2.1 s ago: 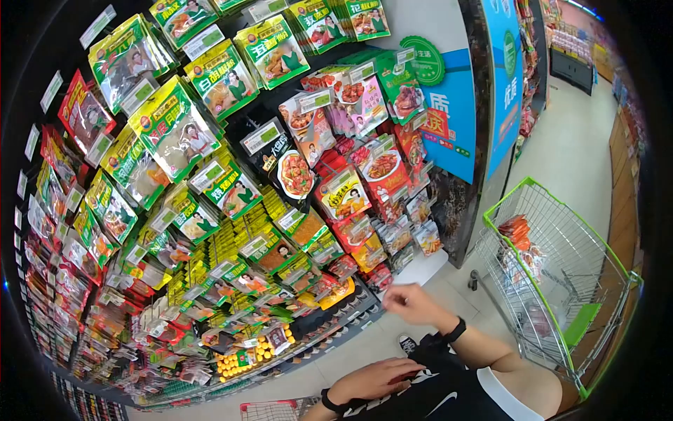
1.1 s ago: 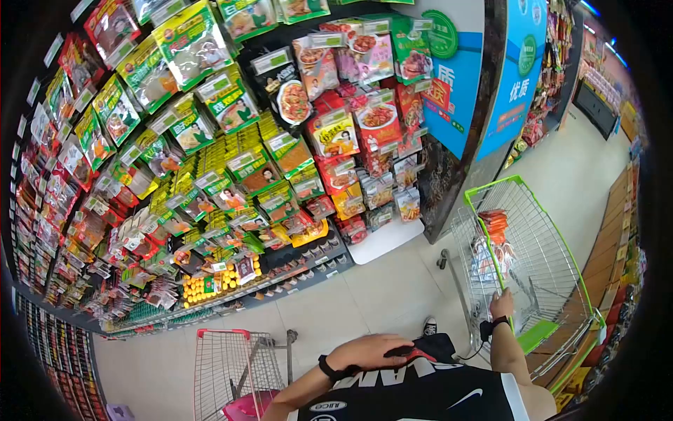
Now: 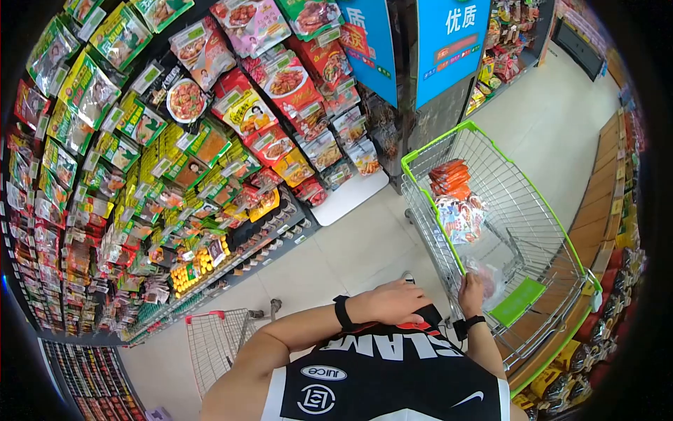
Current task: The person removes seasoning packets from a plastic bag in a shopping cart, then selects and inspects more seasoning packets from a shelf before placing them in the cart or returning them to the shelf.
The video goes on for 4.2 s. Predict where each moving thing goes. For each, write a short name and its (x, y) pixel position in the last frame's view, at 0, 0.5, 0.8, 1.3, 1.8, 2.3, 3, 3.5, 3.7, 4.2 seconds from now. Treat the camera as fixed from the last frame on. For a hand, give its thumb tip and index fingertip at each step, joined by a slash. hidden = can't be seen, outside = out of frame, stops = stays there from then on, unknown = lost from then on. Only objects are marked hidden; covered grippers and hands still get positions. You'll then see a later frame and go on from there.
green-trimmed shopping cart: (492, 232) (471, 240) (461, 250) stops
clear plastic bag: (486, 282) (486, 282) (486, 282) (486, 282) (467, 291) (464, 287) (453, 258) (326, 351) (302, 361) (298, 366)
bunch of red and white seasoning packets: (486, 284) (486, 284) (486, 284) (486, 284) (465, 288) (461, 287) (452, 248) (315, 343) (299, 363) (294, 365)
left hand: (419, 322)/(431, 300) (393, 325)/(404, 300) (380, 324)/(386, 304) (384, 322)/(389, 304) (419, 310)/(419, 293) (429, 308)/(428, 293) (387, 345)/(385, 336) (323, 370)/(310, 358) (294, 379)/(289, 375) (295, 383)/(295, 382)
right hand: (463, 278)/(466, 279) (455, 297)/(461, 299) (448, 307)/(456, 305) (460, 301)/(459, 306) (477, 297)/(486, 286) (473, 285)/(473, 282) (479, 247)/(477, 258) (341, 335)/(332, 336) (319, 346)/(313, 346) (314, 350)/(315, 357)

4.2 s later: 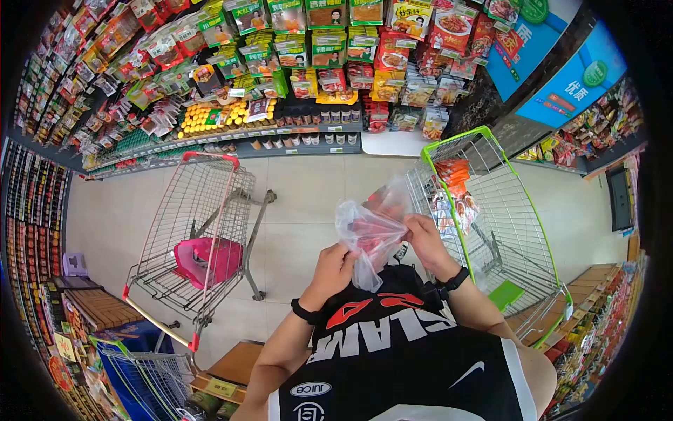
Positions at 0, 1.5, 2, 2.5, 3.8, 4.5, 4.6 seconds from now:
clear plastic bag: (373, 229) (361, 248) (348, 253) (344, 251) (357, 247) (339, 245) (337, 245)
bunch of red and white seasoning packets: (377, 223) (360, 248) (345, 244) (344, 249) (355, 254) (332, 249) (332, 249)
left hand: (356, 251)/(353, 252) (354, 254)/(360, 248) (349, 251)/(355, 250) (358, 261)/(352, 250) (348, 260)/(345, 247) (338, 261)/(329, 259) (337, 262)/(329, 261)
right hand: (407, 216)/(398, 227) (365, 261)/(369, 252) (364, 253)/(370, 252) (360, 259)/(366, 257) (360, 266)/(370, 266) (358, 261)/(360, 257) (357, 260)/(359, 256)

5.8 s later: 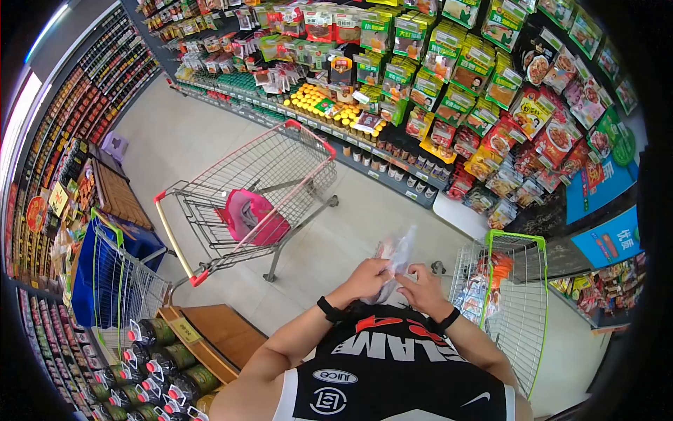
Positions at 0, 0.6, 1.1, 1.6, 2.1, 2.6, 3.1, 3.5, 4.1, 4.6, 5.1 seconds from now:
clear plastic bag: (393, 261) (385, 263) (387, 265) (397, 254) (436, 267) (526, 299) (547, 356) (554, 374) (539, 380) (516, 365) (513, 346)
bunch of red and white seasoning packets: (390, 261) (388, 263) (390, 267) (399, 256) (437, 272) (515, 306) (542, 359) (547, 373) (531, 378) (514, 369) (512, 347)
left hand: (391, 272)/(390, 271) (369, 264)/(374, 270) (371, 262)/(372, 272) (374, 252)/(373, 263) (426, 267)/(426, 256) (495, 340)/(491, 325) (524, 352)/(534, 341) (550, 364)/(563, 349) (563, 387)/(558, 372) (556, 356)/(545, 351) (536, 324)/(528, 324)
right hand: (401, 290)/(399, 278) (395, 294)/(390, 289) (401, 295)/(395, 290) (410, 279)/(412, 272) (427, 304)/(428, 294) (493, 341)/(505, 338) (537, 388)/(542, 395) (537, 403)/(534, 411) (517, 383)/(515, 393) (494, 378)/(491, 364) (504, 366)/(501, 354)

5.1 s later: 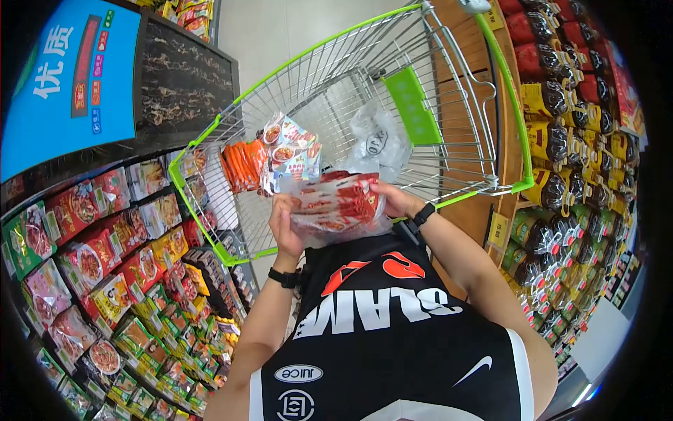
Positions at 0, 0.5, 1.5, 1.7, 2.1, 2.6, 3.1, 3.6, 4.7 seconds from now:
clear plastic bag: (336, 216) (342, 205) (367, 224) (374, 199) (384, 146) (371, 144) (372, 136) (384, 161) (358, 159)
bunch of red and white seasoning packets: (336, 203) (344, 182) (361, 185) (364, 163) (382, 120) (368, 122) (356, 115) stops
left hand: (284, 210)/(291, 215) (289, 188)/(300, 180) (346, 254)/(330, 237) (346, 225)/(343, 214) (370, 170)/(363, 158) (362, 159)/(358, 155) (374, 160)/(370, 148) (379, 169)/(378, 168) (335, 168)/(328, 161)
right hand: (370, 185)/(351, 184) (385, 165)/(355, 178) (401, 163)/(369, 171) (393, 162)/(366, 173) (400, 119)/(388, 125) (385, 130)/(377, 138) (386, 119)/(374, 127) (393, 150)/(382, 157) (367, 138)/(373, 134)

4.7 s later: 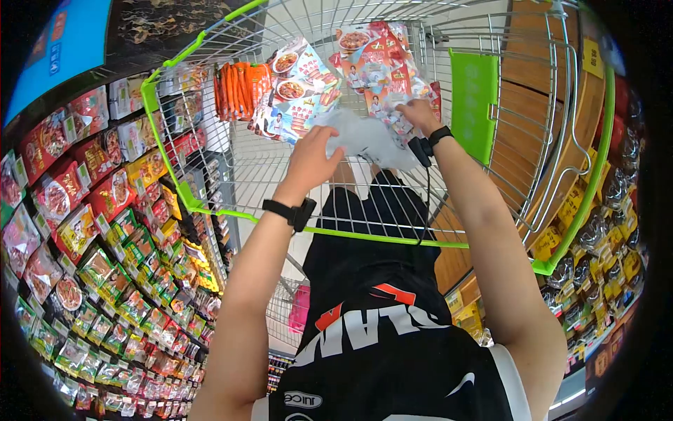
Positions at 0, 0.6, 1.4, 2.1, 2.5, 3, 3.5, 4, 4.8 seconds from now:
clear plastic bag: (381, 145) (381, 145) (356, 166) (335, 185) (361, 149) (373, 142) (353, 152) (353, 152) hidden
red and white seasoning packet: (391, 100) (384, 84) (267, 288) (246, 285) (282, 259) (276, 253) (258, 265) (224, 324) (210, 358)
translucent plastic bag with black print: (345, 131) (345, 131) (339, 152) (332, 173) (358, 150) (370, 142) (357, 153) (357, 153) hidden
left hand: (342, 148)/(335, 135) (365, 237)/(362, 228) (288, 299)/(282, 270) (262, 290)/(261, 277) (299, 270)/(301, 262) (295, 258)/(288, 249) (281, 274)/(276, 259) (259, 323)/(249, 308) (234, 363)/(221, 363)
right hand: (397, 111)/(408, 108) (389, 104)/(393, 108) (293, 322)/(296, 320) (318, 170)/(313, 150) (352, 156)/(351, 151) (395, 144)/(396, 145) (371, 133)/(374, 122) (240, 343)/(213, 326) (229, 370)/(221, 353)

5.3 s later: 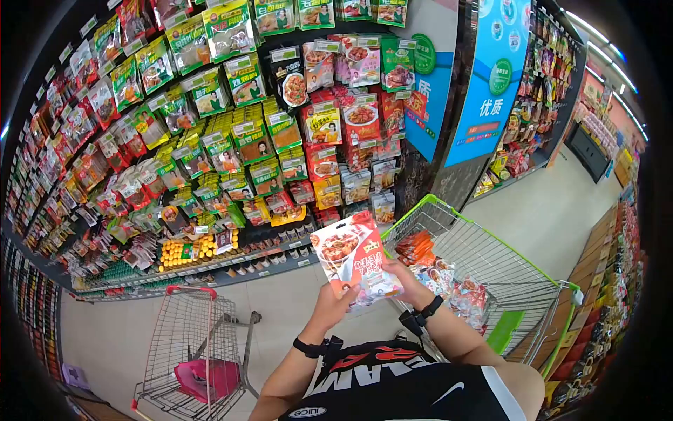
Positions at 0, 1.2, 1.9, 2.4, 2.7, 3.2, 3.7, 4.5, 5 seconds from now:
red and white seasoning packet: (355, 260) (359, 261) (372, 264) (378, 265) (380, 265) (382, 270) (378, 276) stops
left hand: (357, 287)/(354, 288) (374, 287)/(367, 274) (380, 285)/(377, 274) (382, 286)/(381, 276) (388, 284)/(387, 275) (391, 290)/(387, 279) (388, 298)/(382, 285) (380, 300)/(378, 296) (376, 293)/(377, 295)
right hand: (383, 266)/(369, 265) (404, 279)/(394, 274) (395, 289)/(393, 287) (399, 289)/(395, 288) (401, 290)/(398, 290) (403, 293)/(401, 292) (402, 298)/(398, 297) stops

